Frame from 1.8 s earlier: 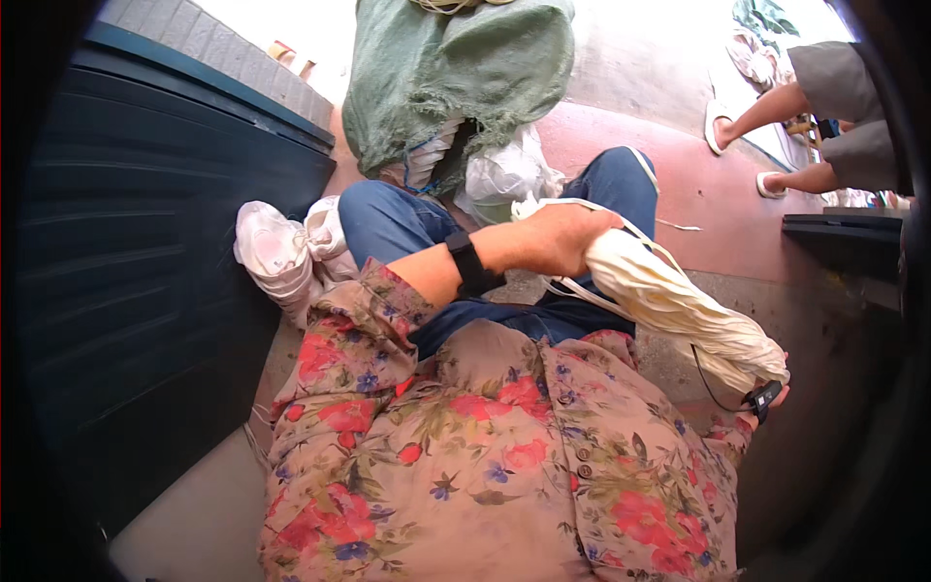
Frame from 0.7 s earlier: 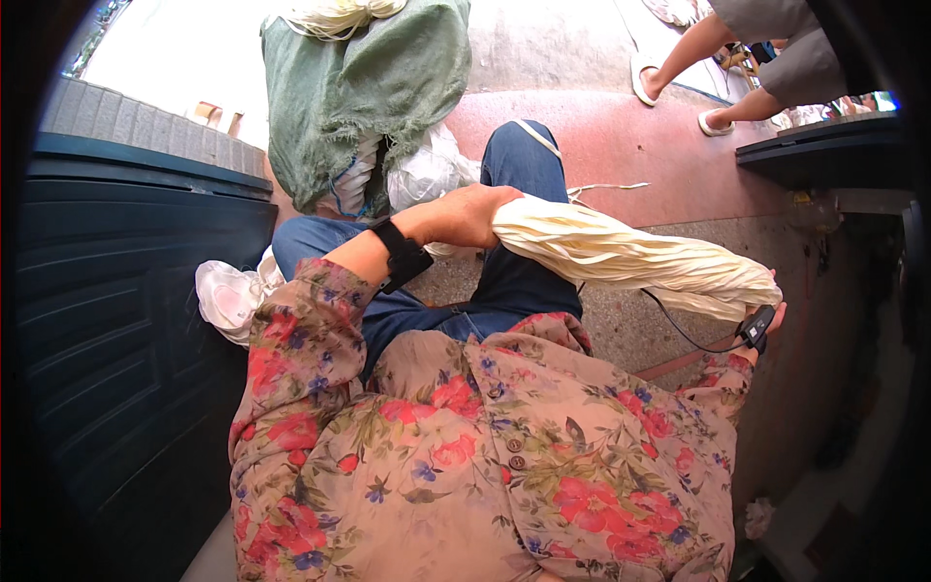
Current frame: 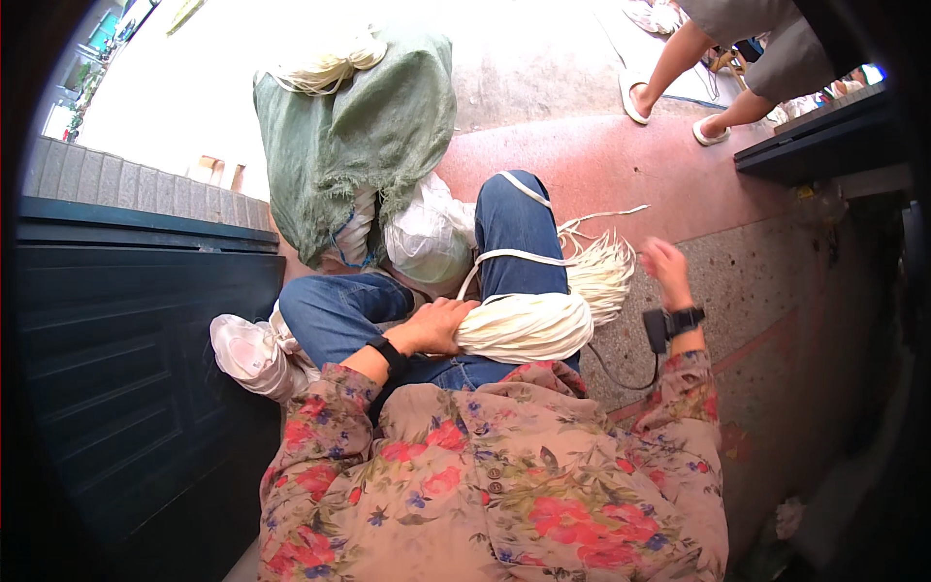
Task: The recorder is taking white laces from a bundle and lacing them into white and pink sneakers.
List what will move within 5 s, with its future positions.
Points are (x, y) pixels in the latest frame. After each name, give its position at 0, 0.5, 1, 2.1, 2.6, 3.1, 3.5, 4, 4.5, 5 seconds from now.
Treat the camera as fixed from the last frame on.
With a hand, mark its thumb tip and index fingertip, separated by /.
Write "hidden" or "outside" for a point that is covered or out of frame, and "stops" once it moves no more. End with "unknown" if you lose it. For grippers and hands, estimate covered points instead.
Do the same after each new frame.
single white lace: (527, 189) (520, 210) (689, 223) (630, 300) (640, 301) (649, 303) (642, 299) hidden hidden hidden
single white lace: (521, 255) (521, 255) (521, 255) (521, 255) (521, 255) (521, 255) (521, 255) (506, 251) (577, 182) (658, 281)
left hand: (464, 344)/(476, 307) (503, 220)/(511, 191) (415, 240)/(412, 249) (435, 304)/(437, 303) (442, 282)/(445, 279) (469, 299)/(479, 293) (450, 295)/(452, 292) (455, 241)/(458, 244) (384, 236)/(396, 228) (443, 311)/(441, 317)
right hand: (651, 247)/(646, 241) (539, 228)/(541, 221) (773, 233)/(767, 227) (707, 300)/(704, 307) (702, 297)/(700, 301) (700, 296)/(698, 298) (689, 296)/(691, 295) (555, 261)/(548, 240) (746, 155)/(733, 138) (749, 258)/(748, 251)

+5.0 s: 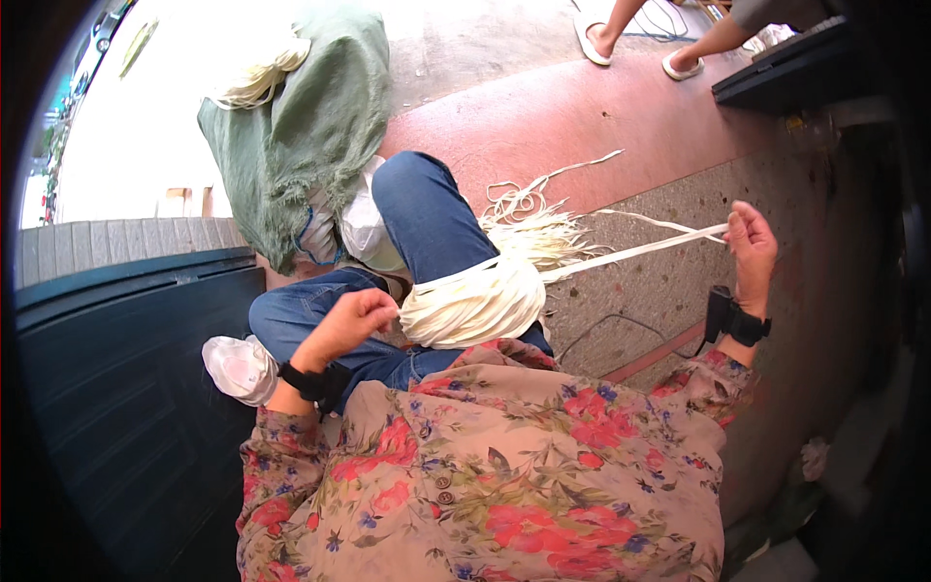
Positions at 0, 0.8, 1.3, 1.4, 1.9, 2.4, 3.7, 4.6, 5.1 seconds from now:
small bunch of white laces: (524, 192) (524, 192) (524, 192) (524, 192) (524, 192) (534, 200) outside (267, 153) (431, 218)
left hand: (394, 312)/(394, 317) (326, 307)/(327, 298) (348, 270)/(351, 267) (343, 271)/(347, 269) (348, 293)/(349, 290) (338, 294)/(338, 293) (284, 233)/(263, 187) (158, 336)/(179, 343) (163, 310)/(180, 322)
right hand: (733, 217)/(732, 206) (559, 215)/(562, 217) (517, 224)/(521, 226) (516, 221)/(520, 223) (520, 215)/(520, 200) (506, 219)/(512, 217) unknown

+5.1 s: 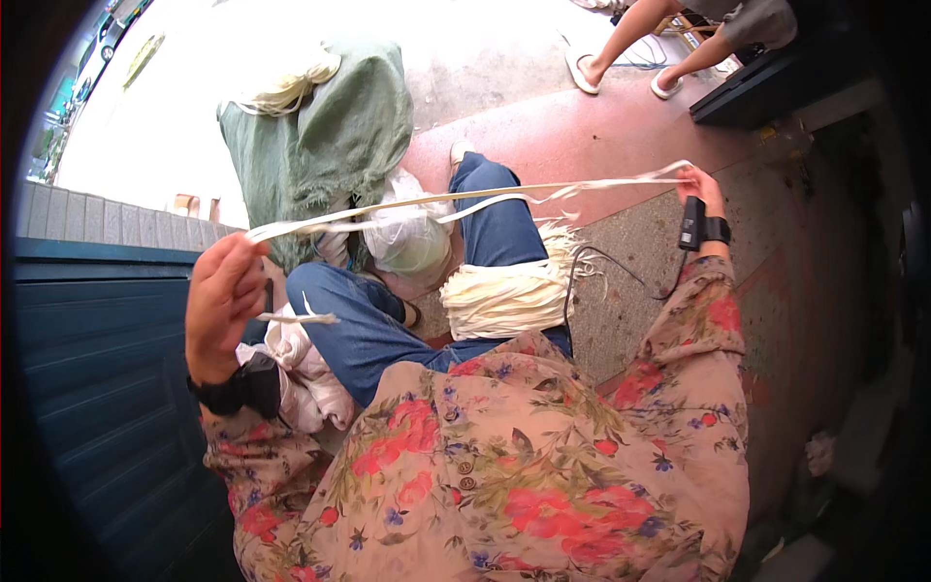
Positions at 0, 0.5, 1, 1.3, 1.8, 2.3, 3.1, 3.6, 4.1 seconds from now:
small bunch of white laces: (480, 196) (425, 222) (403, 213) (425, 214) (486, 204) (591, 211) (587, 286) hidden hidden
left hand: (245, 237)/(262, 252) (415, 217)/(428, 245) (339, 271)/(352, 276) (340, 267)/(347, 283) (360, 266)/(362, 283) (424, 243)/(421, 264) (443, 305)/(437, 317) (440, 291)/(430, 268) (485, 320)/(493, 275)
right hand: (685, 168)/(683, 165) (448, 207)/(424, 195) (497, 142)/(492, 165) (525, 140)/(538, 157) (646, 112)/(650, 132) (780, 156)/(771, 170) (657, 285)/(657, 284) (563, 327)/(566, 276) (536, 289)/(529, 252)

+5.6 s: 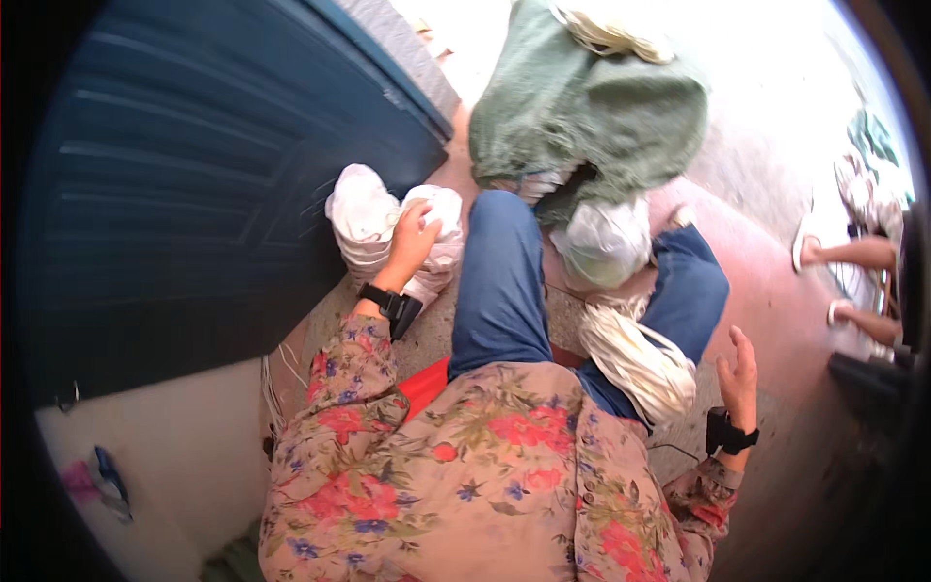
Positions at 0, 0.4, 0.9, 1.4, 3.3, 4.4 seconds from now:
tied bundle of white and pink sneaker uppers: (393, 233) (393, 233) (395, 231) (396, 243) (738, 251) (632, 268)
left hand: (443, 225)/(435, 208) (348, 242)/(340, 236) (424, 240)/(408, 229) (408, 257)/(401, 256) (739, 135)/(735, 122) (657, 503)/(701, 501)
right hand: (719, 364)/(731, 330) (714, 309)/(715, 288) (698, 311)/(699, 297) (694, 308)/(695, 293) (773, 316)/(809, 262) (595, 319)/(598, 282)

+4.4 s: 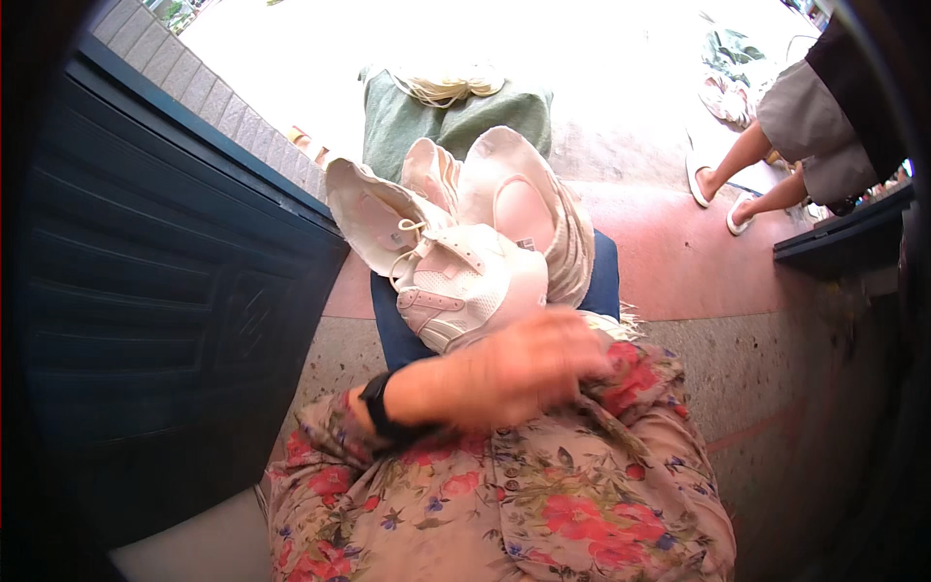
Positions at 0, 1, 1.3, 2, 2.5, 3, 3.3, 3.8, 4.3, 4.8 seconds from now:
tied bundle of white and pink sneaker uppers: (473, 244) (464, 235) (463, 237) (461, 239) (470, 247) (462, 233) stops
left hand: (561, 386)/(596, 364) (433, 254)/(431, 250) (430, 256)/(428, 262) (403, 239)/(409, 264) (542, 495)/(522, 492) (465, 316)/(465, 288) (410, 250)/(405, 235) (471, 275)/(466, 254) (473, 252)/(471, 258) (458, 243)/(465, 247)
right hand: (466, 293)/(458, 267) (499, 297)/(502, 294) (501, 287)/(510, 292) (534, 276)/(543, 271) (469, 293)/(488, 285) (534, 273)/(542, 286) (540, 305)/(545, 313) (513, 293)/(518, 302) (518, 190)/(521, 216) (518, 193)/(521, 215)

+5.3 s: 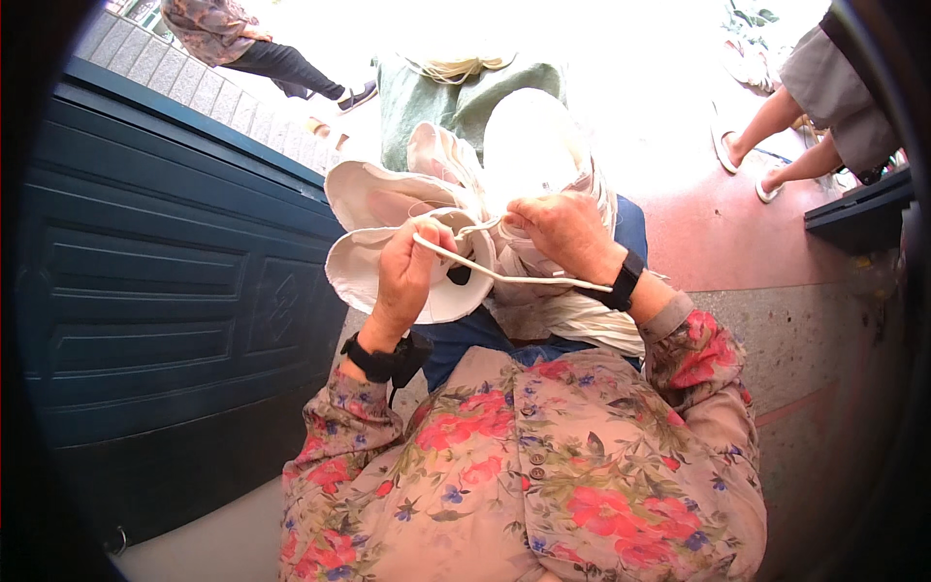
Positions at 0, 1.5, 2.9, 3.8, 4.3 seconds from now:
tied bundle of white and pink sneaker uppers: (473, 211) (471, 214) (441, 224) (449, 225) (447, 230)
left hand: (432, 227)/(447, 239) (427, 294)/(447, 299) (407, 277)/(406, 254) (411, 279)/(412, 273) (405, 278)/(418, 289)
right hand: (515, 221)/(520, 217) (478, 276)/(470, 280) (419, 269)/(415, 279) (421, 289)/(421, 275) (434, 294)/(448, 282)

